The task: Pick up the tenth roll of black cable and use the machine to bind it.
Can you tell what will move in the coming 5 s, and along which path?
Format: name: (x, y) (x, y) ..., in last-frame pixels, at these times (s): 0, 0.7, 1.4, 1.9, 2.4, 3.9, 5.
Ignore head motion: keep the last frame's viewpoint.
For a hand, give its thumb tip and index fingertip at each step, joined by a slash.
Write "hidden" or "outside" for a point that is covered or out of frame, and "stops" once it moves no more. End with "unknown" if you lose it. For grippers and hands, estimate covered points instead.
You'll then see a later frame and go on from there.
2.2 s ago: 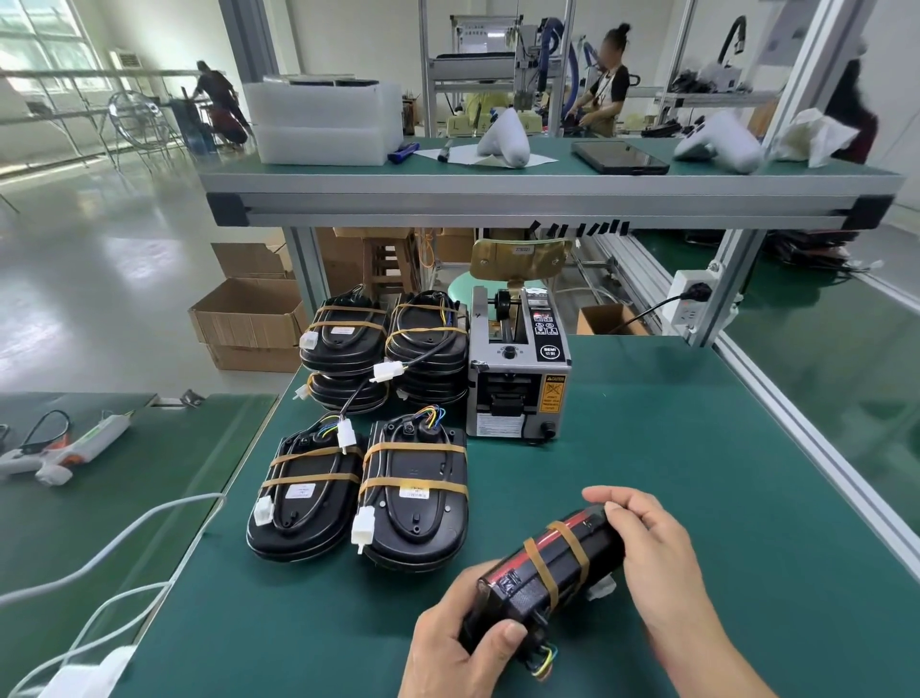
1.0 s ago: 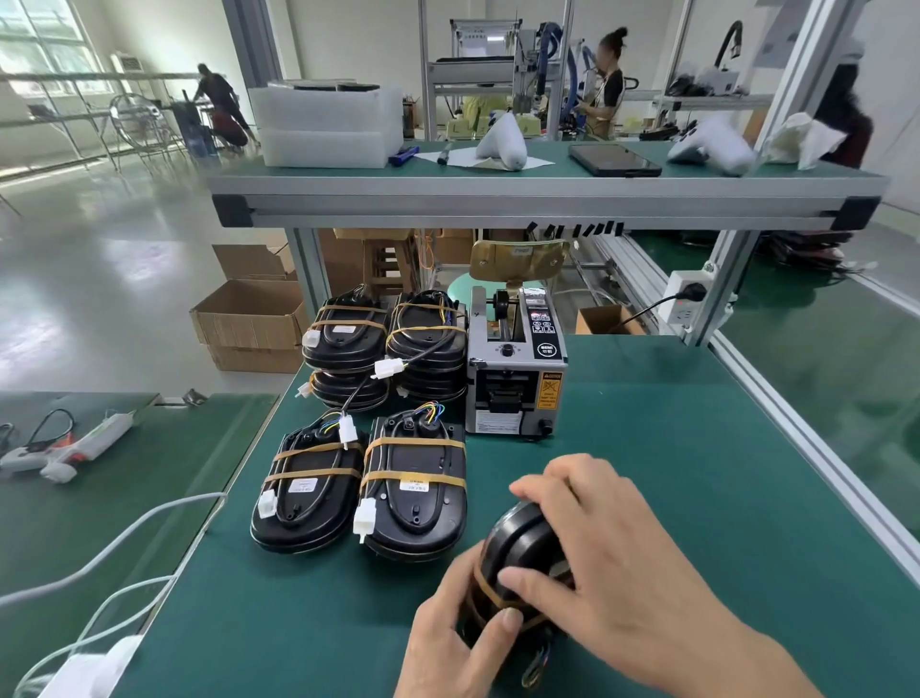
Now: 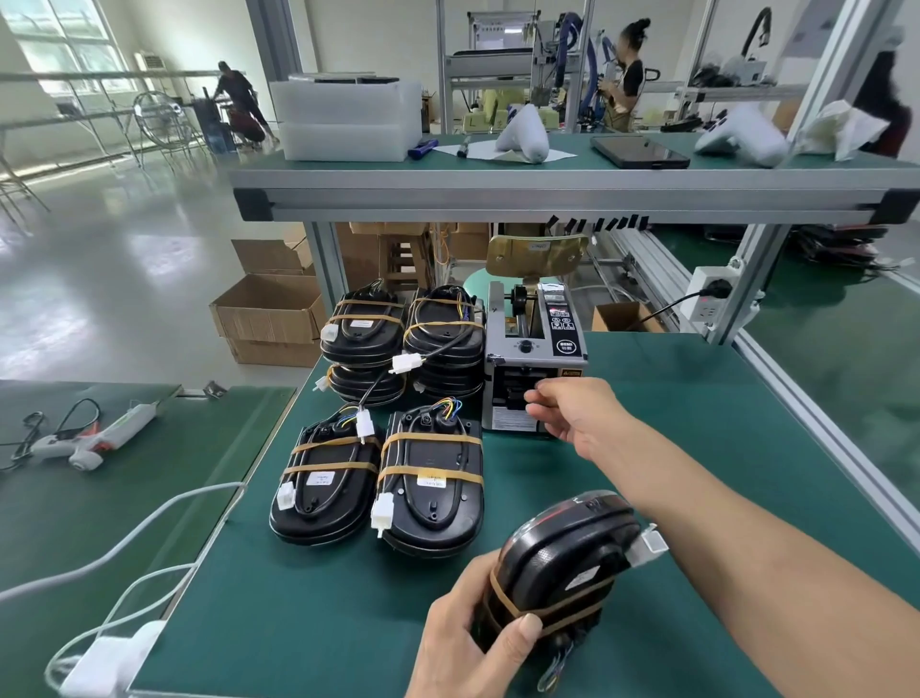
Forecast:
small piece of black tape: hidden hidden hidden (608, 450) (588, 489) hidden hidden
right hand: (542, 391)/(535, 388) (528, 388)/(534, 390) (522, 393)/(525, 394) (623, 447)/(605, 463) (593, 485)/(596, 517) (577, 484)/(594, 504) (567, 492)/(561, 481)

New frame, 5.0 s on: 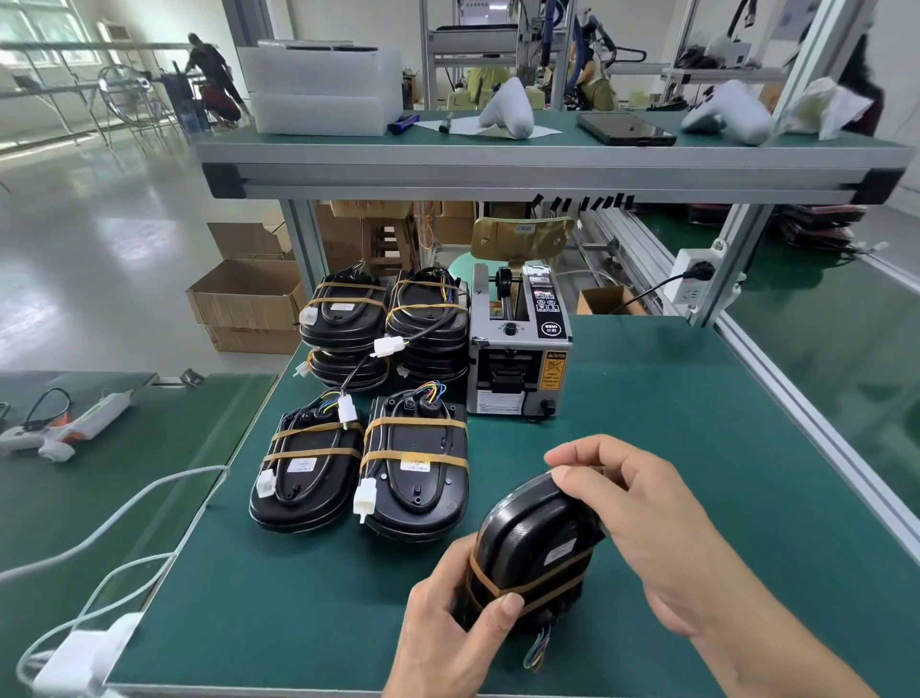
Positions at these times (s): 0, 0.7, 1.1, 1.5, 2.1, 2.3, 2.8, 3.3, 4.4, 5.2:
black oval unit with cable and rubber bands: (533, 551) (532, 539) (545, 544) (559, 537) (547, 551) (556, 546) (551, 547) (549, 548) (547, 550) (550, 557)
left hand: (518, 580)/(497, 525) (513, 573)/(492, 521) (524, 574)/(504, 520) (521, 595)/(498, 508) (517, 583)/(491, 509) (521, 583)/(485, 511) (526, 579)/(491, 511) (527, 581)/(492, 510) (530, 583)/(499, 513) (535, 590)/(501, 514)
right hand: (551, 474)/(545, 462) (619, 458)/(568, 447) (606, 480)/(553, 474) (513, 555)/(524, 495) (506, 472)/(507, 461) (540, 380)/(528, 396) (526, 380)/(525, 372) (512, 370)/(524, 376) (554, 500)/(550, 496) (557, 509)/(552, 514)

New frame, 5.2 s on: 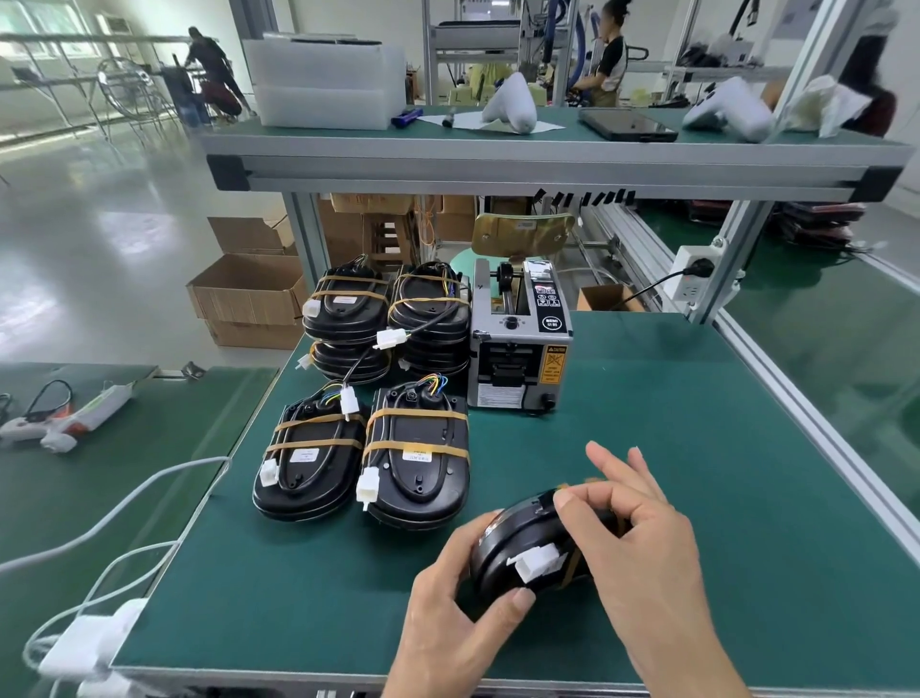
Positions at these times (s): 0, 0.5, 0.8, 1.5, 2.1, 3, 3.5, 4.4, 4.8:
left hand: (534, 576)/(501, 503) (546, 596)/(506, 508) (546, 594)/(504, 509) (539, 590)/(498, 508) (541, 597)/(501, 510) (541, 592)/(501, 506) stops
right hand: (557, 497)/(552, 502) (557, 516)/(551, 522) (555, 516)/(548, 522) (553, 517)/(555, 538) (550, 520)/(558, 532) (541, 506)/(562, 488) (554, 387)/(544, 404) (522, 372)/(518, 369) (514, 364)/(521, 371)

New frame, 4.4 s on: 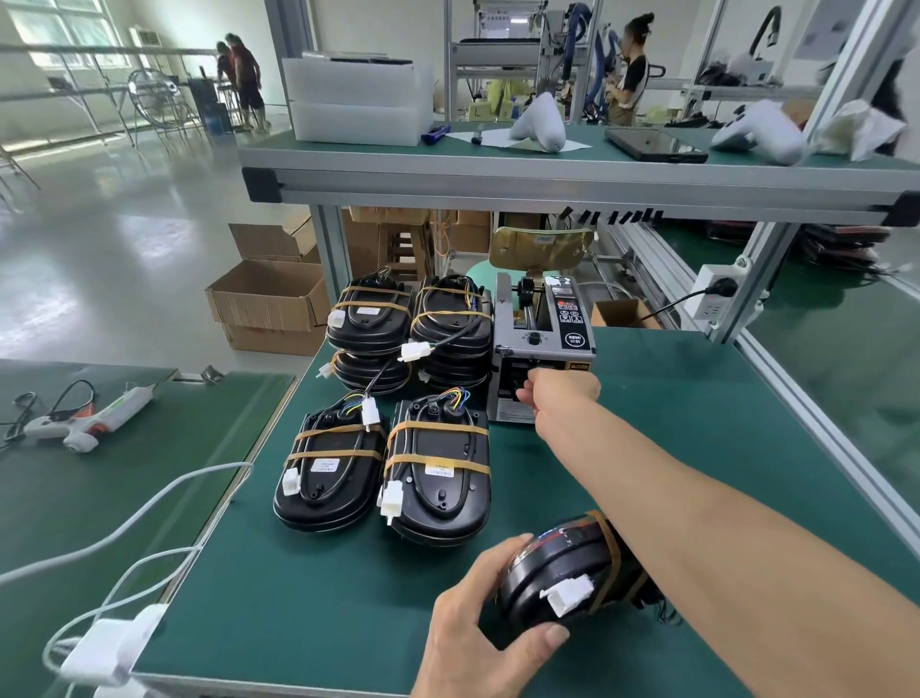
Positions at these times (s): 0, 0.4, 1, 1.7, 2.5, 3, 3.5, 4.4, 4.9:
small piece of black tape: hidden hidden hidden (530, 387) (639, 457) (642, 463) (628, 458) (631, 454) (671, 494)
small piece of black tape: hidden hidden hidden hidden (648, 453) (654, 465) (650, 474) (664, 499) (637, 485)
left hand: (569, 616)/(526, 525) (566, 612)/(525, 522) (561, 612)/(520, 524) (563, 607)/(524, 523) (566, 608)/(528, 525) (562, 613)/(528, 527) (563, 610)/(528, 525) (556, 613)/(526, 528) (559, 600)/(526, 528)
right hand: (543, 388)/(539, 384) (534, 380)/(542, 387) (529, 374)/(537, 382) (533, 392)/(532, 396) (680, 455)/(635, 479) (669, 474)/(651, 492) (713, 455)/(624, 469) (681, 494)/(620, 469) (684, 508)/(690, 524)

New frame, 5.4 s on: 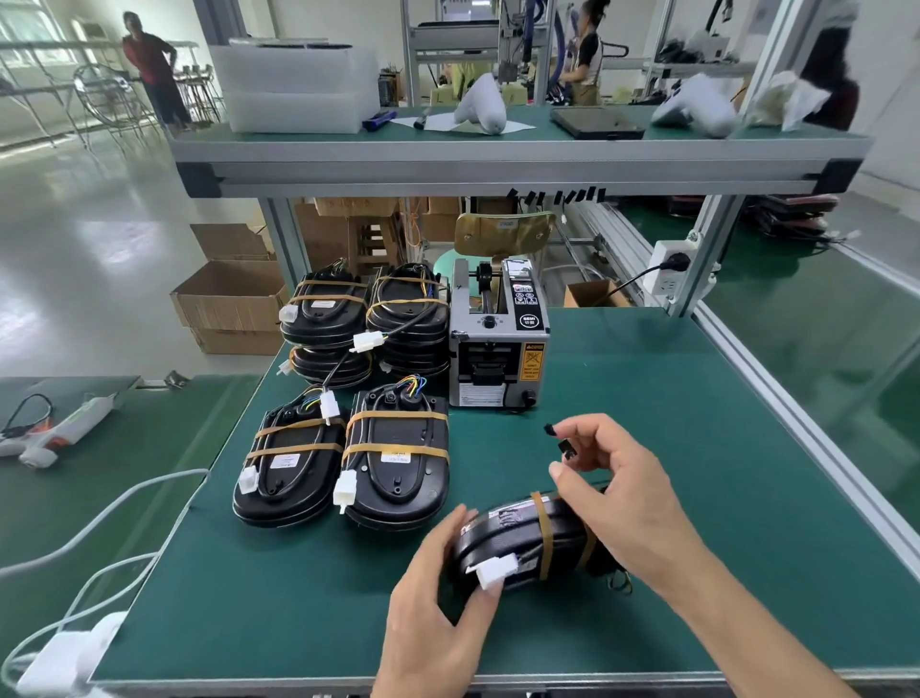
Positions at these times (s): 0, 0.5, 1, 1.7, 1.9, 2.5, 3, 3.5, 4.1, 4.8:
black oval unit with cable and rubber bands: (535, 540) (534, 532) (534, 532) (534, 532) (534, 532) (533, 527) (539, 521) stops
small piece of black tape: (549, 429) (544, 428) (546, 423) (540, 427) (539, 426) (544, 425) (604, 455) (595, 461) hidden hidden
small piece of black tape: (566, 449) (564, 440) (564, 430) hidden hidden hidden hidden hidden hidden hidden
left hand: (507, 585)/(472, 510) (506, 414)/(530, 394) (525, 427)/(545, 419) (529, 428)/(534, 437) (524, 425)/(526, 416) (520, 559)/(499, 482) (524, 576)/(498, 488) (531, 582)/(502, 490) (525, 586)/(499, 496) (522, 584)/(496, 497)
right hand: (554, 469)/(553, 437) (545, 458)/(549, 433) (550, 436)/(549, 424) (549, 427)/(548, 437) (550, 424)/(549, 433) (556, 424)/(555, 434) (609, 454)/(609, 465) (606, 455)/(597, 450) (604, 457)/(605, 478) (591, 455)/(618, 480)

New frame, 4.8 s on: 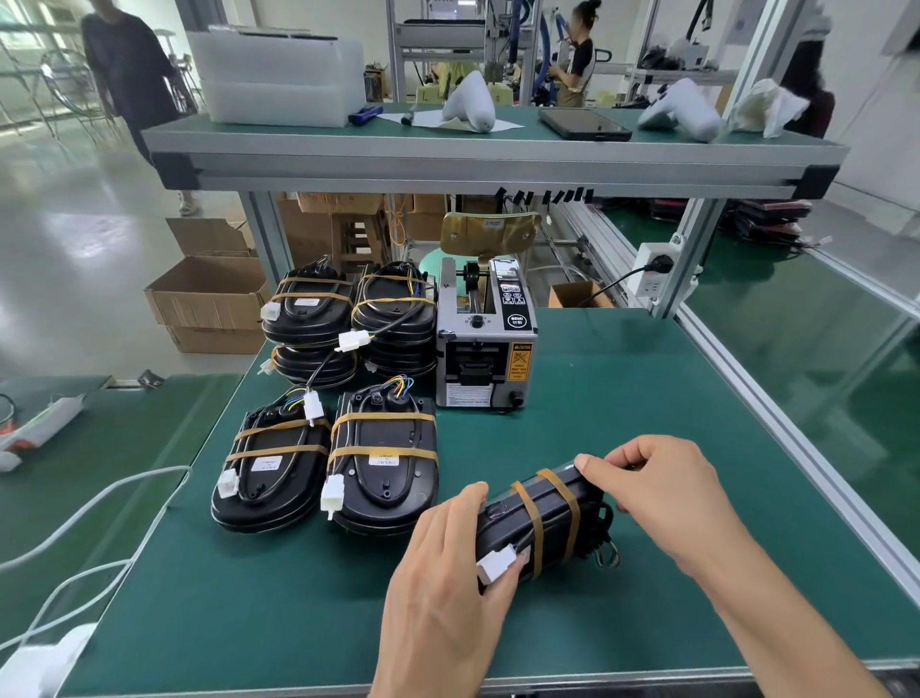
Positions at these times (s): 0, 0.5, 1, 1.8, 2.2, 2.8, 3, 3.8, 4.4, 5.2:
black oval unit with cable and rubber bands: (529, 527) (529, 525) (542, 520) (552, 521) (530, 522) (520, 526) stops
small piece of black tape: hidden hidden hidden (615, 413) (571, 427) (531, 439) (527, 441) (515, 445) (514, 438) hidden
left hand: (510, 587)/(484, 499) (507, 590)/(483, 502) (558, 530)/(513, 444) (523, 557)/(511, 494) (502, 557)/(485, 494) (473, 450)/(482, 423) (515, 432)/(525, 437) (498, 434)/(507, 444) (496, 432)/(508, 447) (477, 476)/(484, 441)
right hand: (579, 456)/(606, 480) (624, 453)/(618, 462) (585, 448)/(562, 455) (620, 410)/(604, 386) (582, 430)/(565, 394) (550, 441)/(525, 405) (542, 452)/(517, 411) (529, 456)/(516, 415) (526, 442)/(522, 445) (531, 457)/(542, 472)

